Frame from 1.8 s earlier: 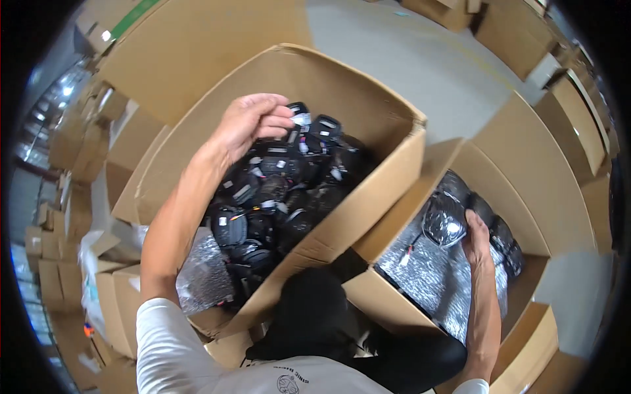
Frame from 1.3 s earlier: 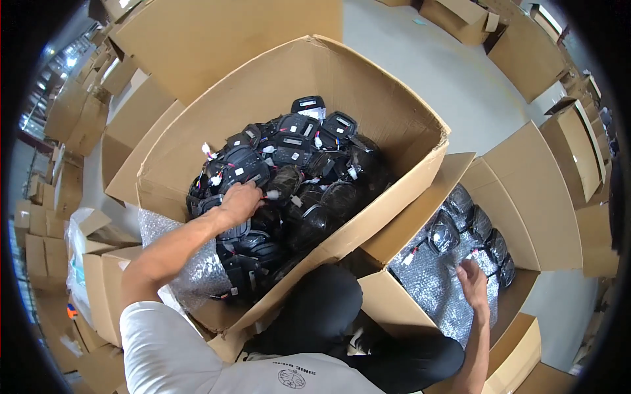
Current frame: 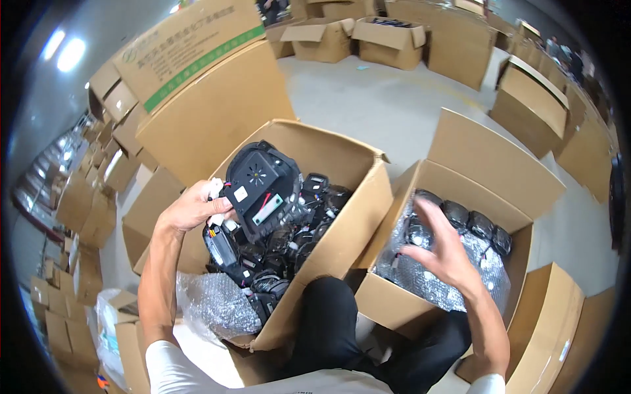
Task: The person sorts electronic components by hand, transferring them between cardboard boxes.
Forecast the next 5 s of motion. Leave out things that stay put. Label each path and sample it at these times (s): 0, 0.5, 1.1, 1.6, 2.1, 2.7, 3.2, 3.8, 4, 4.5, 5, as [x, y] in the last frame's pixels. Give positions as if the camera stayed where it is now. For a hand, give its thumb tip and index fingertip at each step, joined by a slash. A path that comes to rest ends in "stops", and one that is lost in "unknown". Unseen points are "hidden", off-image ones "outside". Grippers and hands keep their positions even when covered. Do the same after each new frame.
black plastic-wrapped wired module: [261, 189] [453, 225] [445, 246] stops
black plastic-wrapped wired module: [222, 246] [373, 261] [414, 237] [443, 233] [479, 259] [480, 257] [473, 263] stops
black plastic-wrapped wired module: hidden hidden [387, 254] [421, 258] [436, 273] [432, 260] [497, 256] [501, 275] [495, 270] stops
black plastic-wrapped wired module: hidden hidden hidden hidden hidden hidden hidden hidden hidden [315, 208] [327, 170]
left hand: [232, 201]/[228, 210] [384, 245]/[381, 239] [388, 233]/[399, 231] [426, 209]/[434, 201] [452, 266]/[459, 226] [454, 221]/[447, 230] [489, 305]/[489, 303] [333, 175]/[335, 169] [273, 192]/[274, 194] [317, 213]/[307, 197] [315, 161]/[327, 156]
right hand: [403, 252]/[418, 201] [488, 215]/[468, 214] [452, 235]/[450, 242] [431, 266]/[456, 217] [490, 247]/[484, 235] [491, 244]/[486, 245] [511, 255]/[473, 257] [505, 276]/[504, 280] [493, 284]/[508, 278] [476, 303]/[486, 294] [408, 229]/[419, 185]

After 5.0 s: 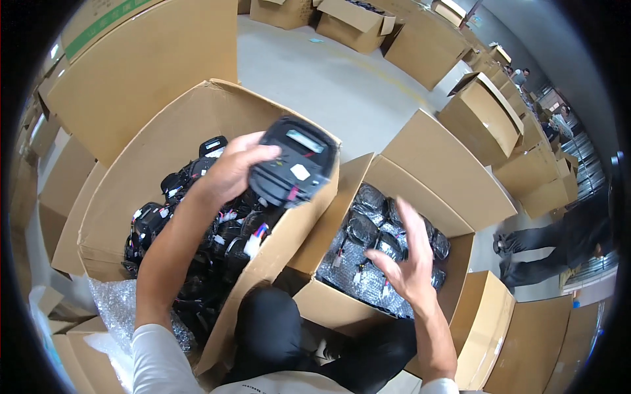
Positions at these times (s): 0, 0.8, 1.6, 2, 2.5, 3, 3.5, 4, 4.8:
black plastic-wrapped wired module: [291, 163] [439, 259] [343, 272] stops
black plastic-wrapped wired module: hidden hidden hidden [279, 131] [472, 272] [422, 299] [470, 271] [387, 291] [374, 287]
black plastic-wrapped wired module: hidden hidden hidden [240, 135] [426, 238] [384, 284] [392, 244] [393, 215] [401, 296]
left hand: [276, 146]/[289, 140] [278, 157]/[269, 162] [269, 171]/[262, 167] [209, 122]/[238, 113] [395, 224]/[433, 216] [378, 259]/[397, 261] [361, 241]/[381, 240] [368, 203]/[375, 202] [401, 258]/[396, 251]
right hand: [378, 247]/[402, 203] [465, 247]/[452, 240] [350, 279]/[364, 266] [376, 233]/[374, 223] [458, 305]/[439, 282] [447, 295]/[442, 267] [460, 270]/[471, 261] [393, 294]/[395, 289] [409, 297]/[410, 286]

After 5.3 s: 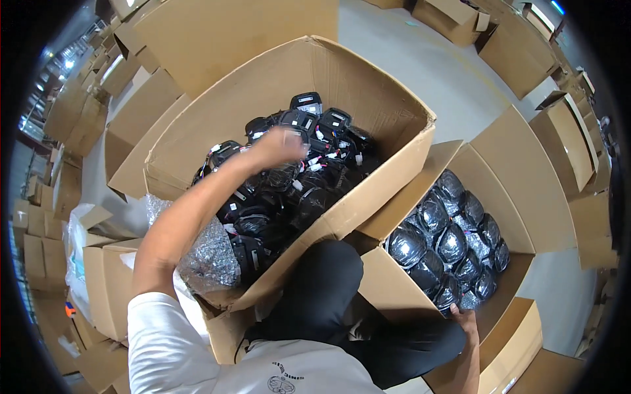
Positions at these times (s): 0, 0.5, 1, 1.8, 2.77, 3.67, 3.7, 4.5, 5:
black plastic-wrapped wired module: hidden [296, 147] [288, 130] [482, 318] [468, 303] [468, 318] stops
clear bubble wrap sheet: [200, 252] [200, 252] [200, 252] [200, 252] [191, 254] [536, 272] [548, 278] [541, 320] [481, 210]
left hand: [304, 157]/[298, 152] [308, 171]/[291, 146] [275, 82]/[272, 111] [318, 195]/[320, 195] [202, 235]/[196, 210] unknown
right hand: [453, 304]/[453, 305] [461, 291]/[462, 291] [448, 272]/[454, 260] [487, 310]/[495, 305] [471, 308]/[474, 303] unknown

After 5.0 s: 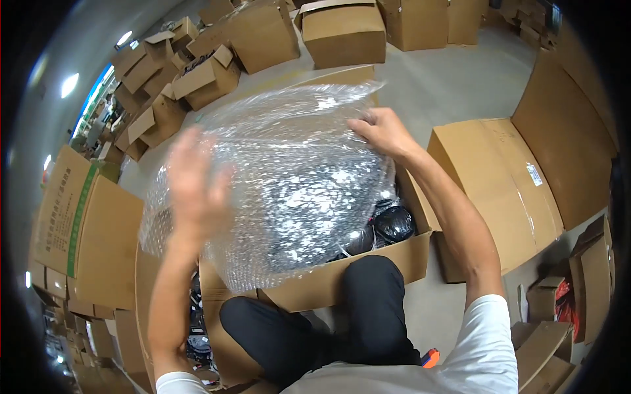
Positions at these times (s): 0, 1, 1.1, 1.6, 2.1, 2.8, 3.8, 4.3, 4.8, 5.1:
clear bubble wrap sheet: [281, 182] [323, 210] [337, 203] [342, 208] stops
black plastic-wrapped wired module: hidden hidden hidden hidden hidden hidden [173, 230] [281, 151] [264, 180] [245, 178]
black plastic-wrapped wired module: hidden hidden hidden hidden hidden hidden hidden [289, 228] [256, 203] [275, 206]
black plastic-wrapped wired module: hidden hidden hidden hidden hidden hidden hidden [287, 262] [276, 230] [254, 224]
left hand: [233, 171]/[212, 138] [290, 259]/[285, 234] [299, 268]/[300, 240] [200, 280]/[199, 283] [226, 270]/[222, 264] [244, 235]/[242, 236] [147, 208]/[148, 208] [290, 238]/[292, 237] [271, 229]/[273, 227] [247, 229]/[246, 224]
right hand: [352, 127]/[357, 129] [367, 248]/[374, 210] [385, 244]/[389, 209] [392, 217]/[398, 215] [397, 217]/[403, 215] [397, 220]/[404, 217] [216, 215]/[202, 215] [314, 138]/[310, 145] [280, 185]/[298, 185] [289, 197]/[287, 206]

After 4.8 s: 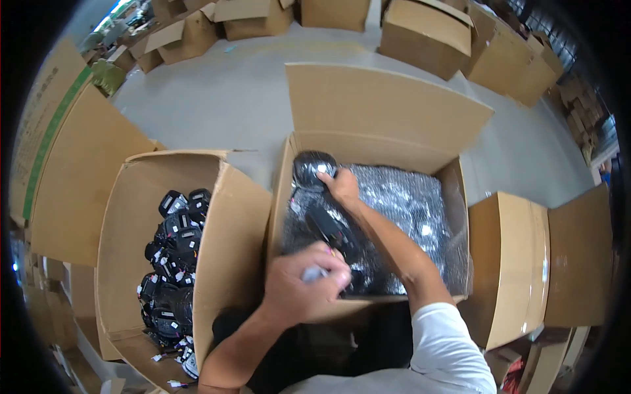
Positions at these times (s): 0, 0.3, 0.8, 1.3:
black plastic-wrapped wired module: [328, 226] [331, 220] [351, 188] [348, 173]
black plastic-wrapped wired module: [350, 276] [327, 263] [323, 315] [333, 279]
left hand: [344, 271]/[346, 270] [311, 264]/[315, 260] [284, 255]/[298, 228] [279, 243]/[282, 212]
right hand: [318, 174]/[335, 181] [336, 202]/[326, 209] [399, 166]/[365, 165] [345, 170]/[367, 159]

